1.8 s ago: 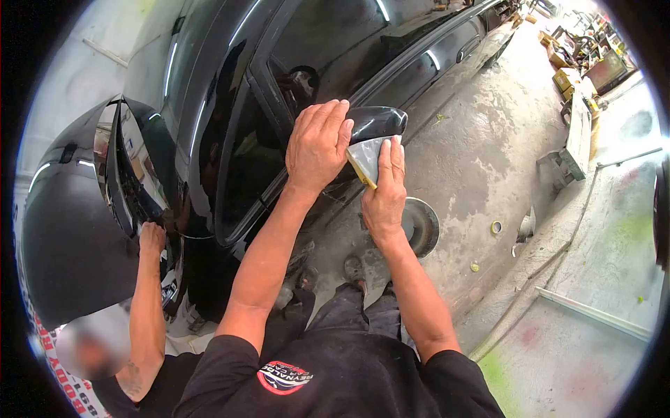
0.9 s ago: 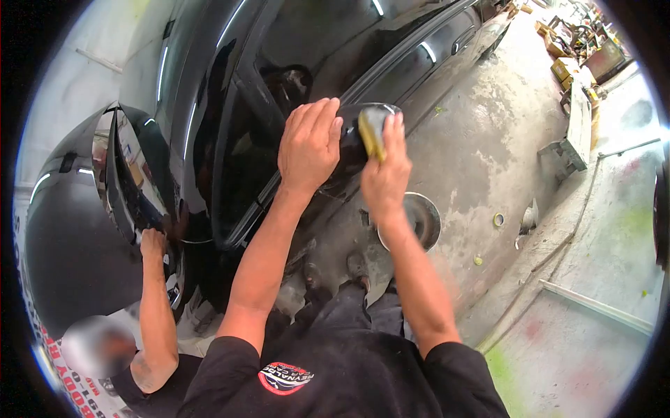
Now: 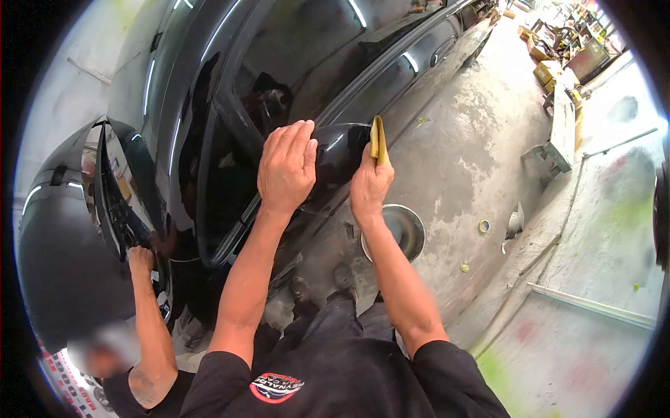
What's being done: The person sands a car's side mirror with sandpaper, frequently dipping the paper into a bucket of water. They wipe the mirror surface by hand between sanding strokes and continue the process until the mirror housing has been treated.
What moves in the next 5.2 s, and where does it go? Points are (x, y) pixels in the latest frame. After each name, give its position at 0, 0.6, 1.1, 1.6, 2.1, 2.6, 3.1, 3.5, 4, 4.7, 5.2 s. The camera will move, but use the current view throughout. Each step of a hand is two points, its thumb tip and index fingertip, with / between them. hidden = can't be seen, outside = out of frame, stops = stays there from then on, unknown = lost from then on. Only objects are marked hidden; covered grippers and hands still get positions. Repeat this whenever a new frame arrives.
folded gray and yellow sandpaper: (379, 141) (368, 154) (375, 167) (380, 138) (350, 171) (357, 149) (375, 163) (375, 189) (389, 152) (345, 198) (355, 169)
right hand: (362, 155)/(373, 137) (363, 161)/(377, 135) (366, 165)/(377, 145) (364, 153)/(377, 131) (360, 173)/(371, 140) (364, 165)/(373, 130) (365, 161)/(377, 141) (370, 175)/(362, 183) (374, 160)/(372, 156) (336, 200)/(356, 174) (352, 179)/(367, 151)

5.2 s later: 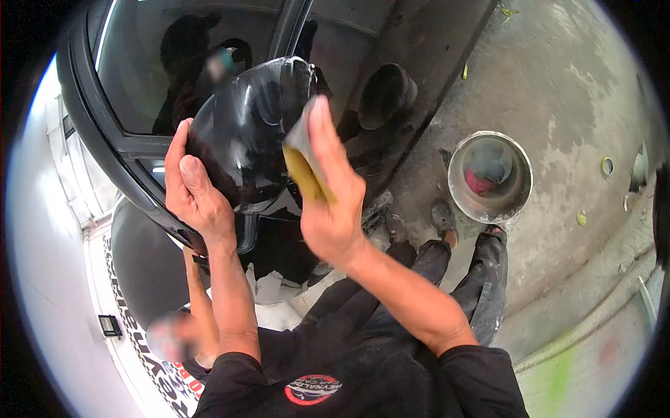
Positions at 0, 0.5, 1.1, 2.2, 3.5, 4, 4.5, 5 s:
folded gray and yellow sandpaper: (304, 155) (300, 124) (361, 107) (273, 113) (350, 94) (315, 137) (279, 197) (336, 131)
left hand: (186, 155)/(184, 124) (189, 152)/(186, 121) (193, 142)/(186, 118) (219, 146)/(188, 110) (291, 130)/(248, 97) (257, 159)/(241, 122) (212, 235)/(219, 180) (241, 222)/(220, 175)
right hand: (313, 168)/(316, 110) (313, 144)/(319, 79) (336, 121)/(342, 90) (293, 115)/(279, 59) (367, 89)/(329, 60) (341, 117)/(304, 95) (287, 198)/(259, 154) (342, 145)/(314, 108)

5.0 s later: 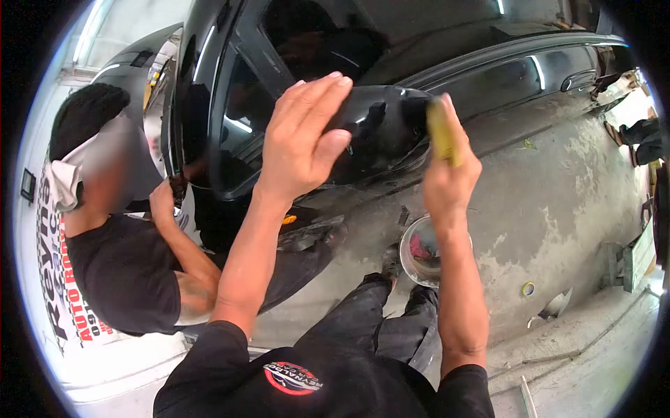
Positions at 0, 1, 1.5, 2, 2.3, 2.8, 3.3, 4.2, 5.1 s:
folded gray and yellow sandpaper: (442, 131) (502, 189) (472, 169) (484, 134) (485, 128) (468, 146) (449, 143) (448, 115) (425, 123)
left hand: (354, 135)/(349, 84) (399, 240)/(413, 210) (348, 168)/(354, 136) (408, 102)/(398, 81) (417, 99)/(405, 76) (419, 88)/(405, 68) (416, 76)/(401, 63) (407, 59)/(391, 50) (392, 52)/(384, 48)
right hand: (435, 143)/(442, 106) (499, 192)/(499, 169) (456, 161)/(460, 151) (461, 124)/(470, 118) (466, 112)/(465, 107) (455, 124)/(453, 120) (443, 143)/(472, 119) (443, 115)/(465, 95) (412, 127)/(438, 108)

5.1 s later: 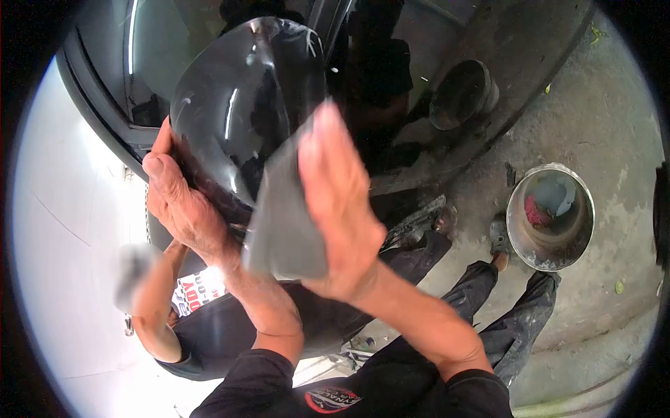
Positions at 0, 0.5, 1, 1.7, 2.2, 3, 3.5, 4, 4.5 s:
folded gray and yellow sandpaper: (285, 209) (296, 203) (261, 168) (261, 213) (274, 258) (268, 309) (212, 277) (256, 387) (205, 386)
left hand: (136, 164)/(176, 111) (138, 164)/(174, 119) (135, 158)/(172, 120) (135, 195)/(166, 142) (116, 216)/(149, 155) (112, 263)/(139, 189) (126, 255)/(151, 188) (110, 314)/(114, 255) (84, 317)/(87, 257)
right hand: (264, 237)/(308, 129) (284, 226)/(307, 117) (292, 180)/(304, 76) (252, 265)/(291, 135) (278, 250)/(288, 149) (272, 308)/(230, 222) (242, 271)/(169, 185) (258, 368)/(198, 356) (215, 370)/(124, 343)

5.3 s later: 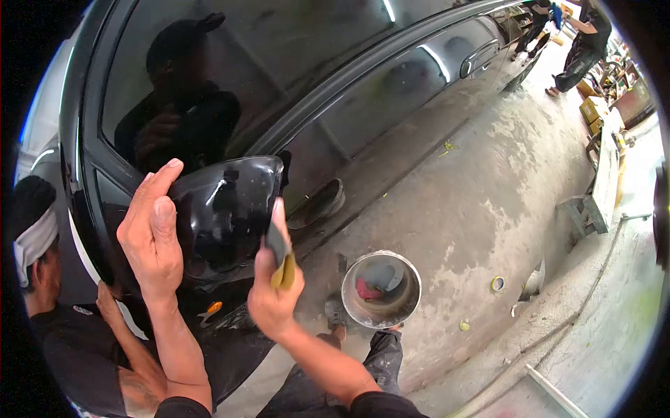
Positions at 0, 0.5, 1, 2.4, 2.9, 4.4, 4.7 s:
folded gray and yellow sandpaper: (281, 256) (296, 210) (296, 230) (286, 253) (336, 199) hidden hidden
right hand: (256, 242)/(276, 202) (267, 222)/(284, 176) (270, 230)/(278, 185) (267, 236)/(278, 191) (329, 204)/(332, 171) (374, 264)/(374, 266) (392, 268)/(383, 271)

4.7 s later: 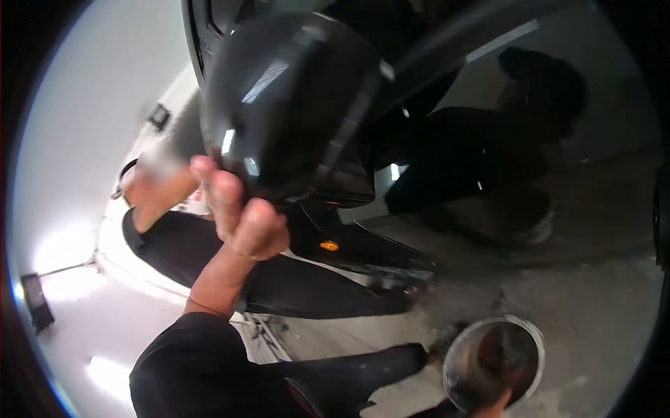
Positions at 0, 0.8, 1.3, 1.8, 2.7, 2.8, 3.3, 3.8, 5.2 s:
folded gray and yellow sandpaper: hidden (102, 64) hidden outside (194, 159) (181, 128) (200, 176) (170, 108) (180, 184)
left hand: (266, 217)/(253, 203) (236, 176)/(256, 139) (238, 223)/(206, 154) (203, 204)/(196, 52) (239, 204)/(219, 169) (239, 205)/(217, 171) (232, 206)/(218, 171) (238, 210)/(218, 172) (232, 224)/(195, 177)
right hand: (523, 353)/(515, 348) (80, 75)/(109, 51) unknown

